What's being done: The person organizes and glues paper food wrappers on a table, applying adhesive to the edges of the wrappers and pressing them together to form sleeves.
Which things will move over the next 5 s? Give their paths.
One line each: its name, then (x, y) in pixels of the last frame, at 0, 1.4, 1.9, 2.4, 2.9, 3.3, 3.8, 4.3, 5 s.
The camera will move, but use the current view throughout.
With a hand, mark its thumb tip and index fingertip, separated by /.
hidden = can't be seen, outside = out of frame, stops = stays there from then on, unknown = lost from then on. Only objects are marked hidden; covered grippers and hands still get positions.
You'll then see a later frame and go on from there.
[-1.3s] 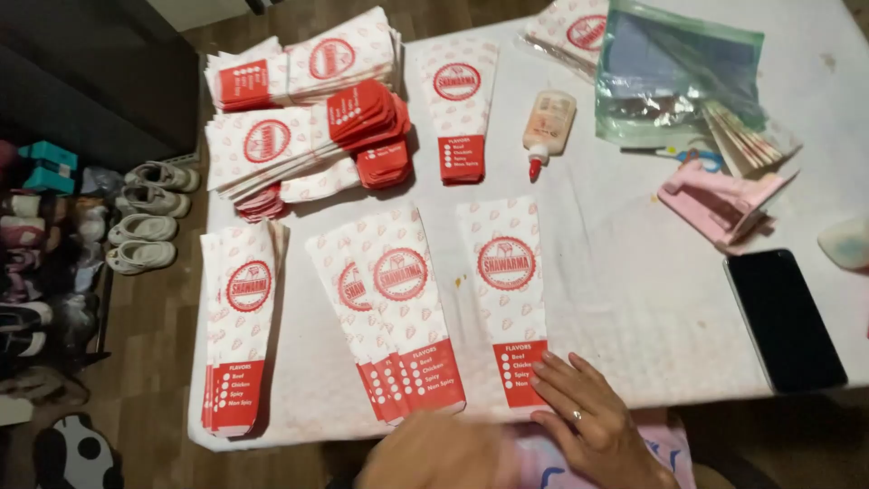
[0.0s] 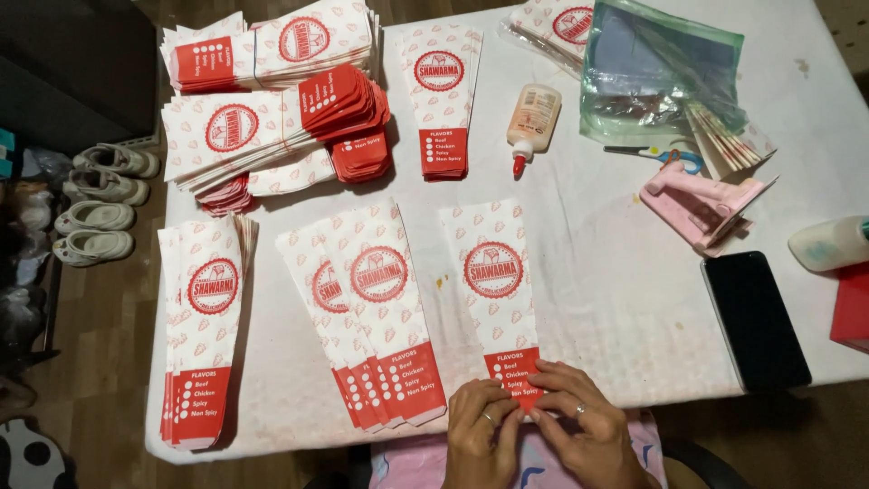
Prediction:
red and white shawarma wrapper: (497, 302) (607, 280) stops
red and white shawarma wrapper: (388, 310) (499, 297) (493, 299) (500, 301) (500, 312) (569, 294) (589, 308) (537, 345) (515, 349)
red and white shawarma wrapper: hidden hidden hidden hidden hidden (430, 316) (405, 295) (398, 304) (398, 304)
left hand: (520, 405)/(518, 402) (545, 399)/(508, 344) (513, 378)/(484, 341) (493, 353)/(463, 323) (508, 350)/(488, 345) (425, 331)/(414, 350) (401, 314)/(375, 338) (471, 333)/(494, 361) (516, 368)/(520, 336)
right hand: (532, 407)/(531, 404) (574, 403)/(585, 367) (548, 420)/(552, 394) (533, 377)/(546, 361) (533, 364)/(550, 345) (625, 343)/(633, 327) (669, 353)/(676, 331) (565, 400)/(580, 359) (560, 394)/(554, 396)

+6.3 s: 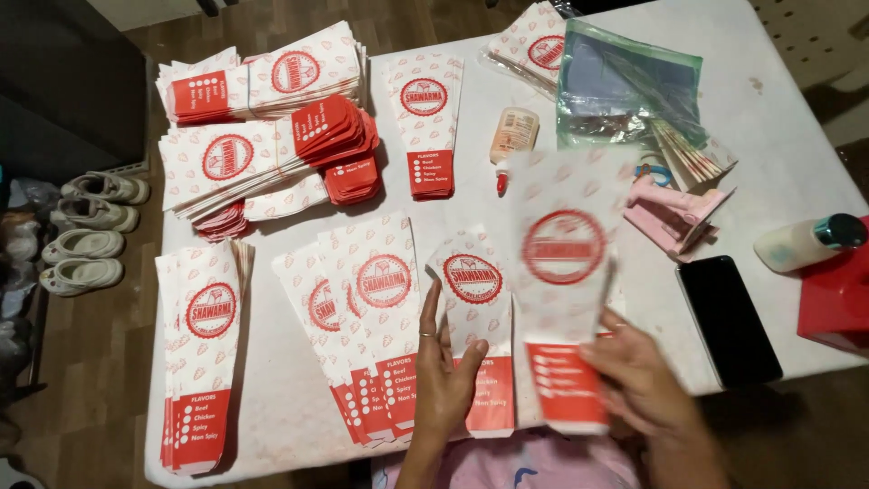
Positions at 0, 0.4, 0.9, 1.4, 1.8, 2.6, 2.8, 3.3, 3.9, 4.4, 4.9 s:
red and white shawarma wrapper: (588, 288) (588, 288) (602, 292) (613, 294) (615, 291) (647, 275) stops
red and white shawarma wrapper: (563, 288) (529, 303) (556, 285) (553, 293) (560, 292) (558, 301) stops
pink phone stand: (672, 213) (672, 213) (672, 213) (672, 213) (672, 213) (672, 213) (672, 213) (672, 213) (681, 215) (817, 176) (782, 167)
left hand: (480, 342)/(436, 284) (484, 346)/(474, 304) (554, 379)/(555, 338) (592, 392)/(571, 349) (584, 405)/(578, 386) (579, 416)/(581, 401) (578, 410)/(581, 400) (559, 400)/(579, 389) (565, 402)/(576, 389) stops
right hand: (580, 356)/(572, 309) (557, 349)/(568, 325) (594, 370)/(635, 334) (636, 353)/(644, 360) (628, 352)/(649, 342) (599, 412)/(594, 402) (596, 406)/(592, 396) (614, 394)/(591, 389) (695, 237)/(737, 173) (791, 149)/outside (758, 151)/outside

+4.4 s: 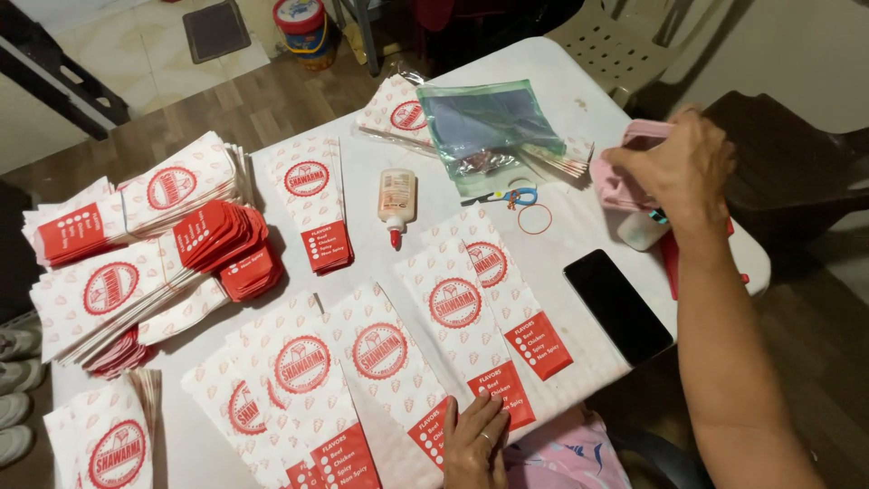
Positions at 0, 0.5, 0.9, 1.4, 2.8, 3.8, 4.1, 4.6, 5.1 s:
red and white shawarma wrapper: (506, 289) (506, 289) (509, 283) (542, 291) stops
red and white shawarma wrapper: (471, 331) (471, 331) (468, 328) (489, 317) stops
pink phone stand: (633, 168) (610, 167) (619, 167) (619, 167) (619, 167) (637, 144) (639, 147) stops
left hand: (501, 431)/(508, 411) (503, 426)/(510, 408) (507, 420)/(508, 404) (533, 407)/(533, 389) (580, 216)/(574, 187) (602, 196)/(573, 168) (608, 200)/(593, 173) (608, 210)/(595, 180) (548, 234)/(541, 203)
right hand: (604, 154)/(675, 130) (587, 160)/(653, 116) (546, 376)/(536, 348) (575, 378)/(566, 361) (663, 164)/(671, 136) (661, 139)/(668, 122) (659, 137)/(664, 125) (660, 143)/(666, 126) (661, 143)/(665, 130)

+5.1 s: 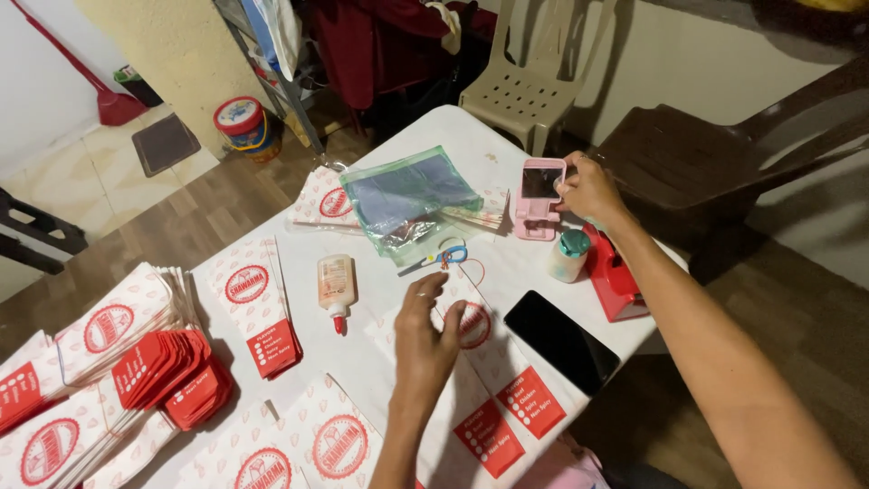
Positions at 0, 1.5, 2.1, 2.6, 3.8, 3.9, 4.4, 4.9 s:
red and white shawarma wrapper: (352, 466) (378, 455) (378, 452) (382, 445) (403, 428) stops
left hand: (458, 302)/(446, 275) outside outside outside outside/(448, 488) outside/(443, 484) outside/(450, 481) unknown
right hand: (557, 185)/(557, 174) outside outside outside (498, 487)/(492, 463) (521, 454)/(510, 437) (494, 478)/(483, 464) (504, 485)/(493, 463)

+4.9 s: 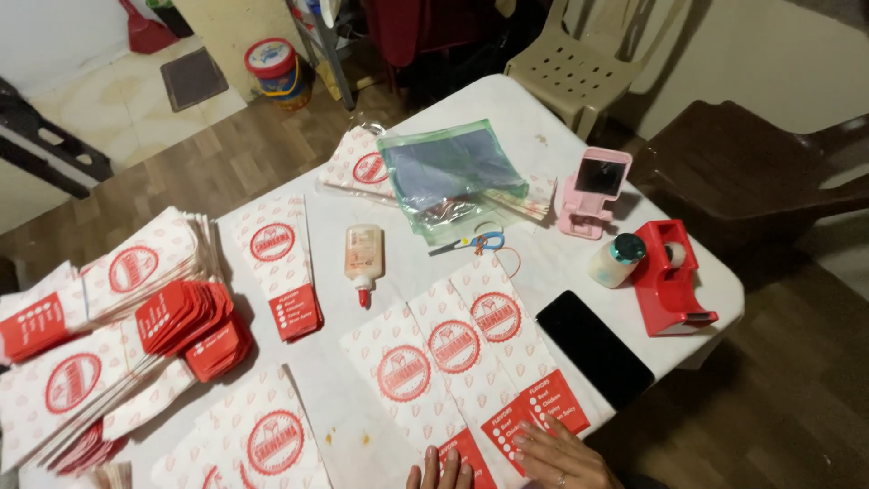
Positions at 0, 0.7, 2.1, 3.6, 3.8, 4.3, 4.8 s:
red and white shawarma wrapper: (288, 466) (293, 476) (370, 445) (363, 457) (360, 457) (348, 471) (348, 471)
red and white shawarma wrapper: hidden hidden outside outside outside outside (305, 476)
right hand: (525, 481)/(518, 459) (520, 476)/(509, 456) outside/(483, 479) outside outside outside outside

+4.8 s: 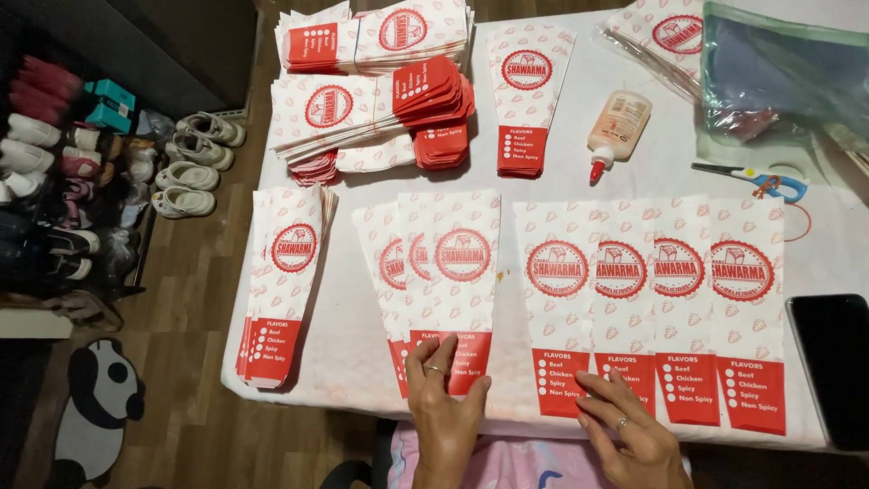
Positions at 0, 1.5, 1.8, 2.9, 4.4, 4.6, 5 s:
red and white shawarma wrapper: (463, 292) (506, 301) (533, 290) (510, 300) stops
red and white shawarma wrapper: hidden (436, 292) (436, 285) (451, 286) (451, 286) (443, 276) (434, 264)
red and white shawarma wrapper: hidden hidden (378, 291) (331, 305) stops
left hand: (482, 378)/(452, 336) (487, 380)/(470, 352) (416, 359)/(404, 333) (517, 414)/(514, 404) (481, 404)/(506, 389) (452, 375)/(454, 364) (400, 326)/(374, 314)
right hand: (583, 419)/(580, 396) (523, 382)/(538, 364) (550, 372)/(558, 359) (547, 403)/(547, 393) (529, 405)/(524, 398) (529, 400)/(520, 396) (446, 349)/(462, 317)

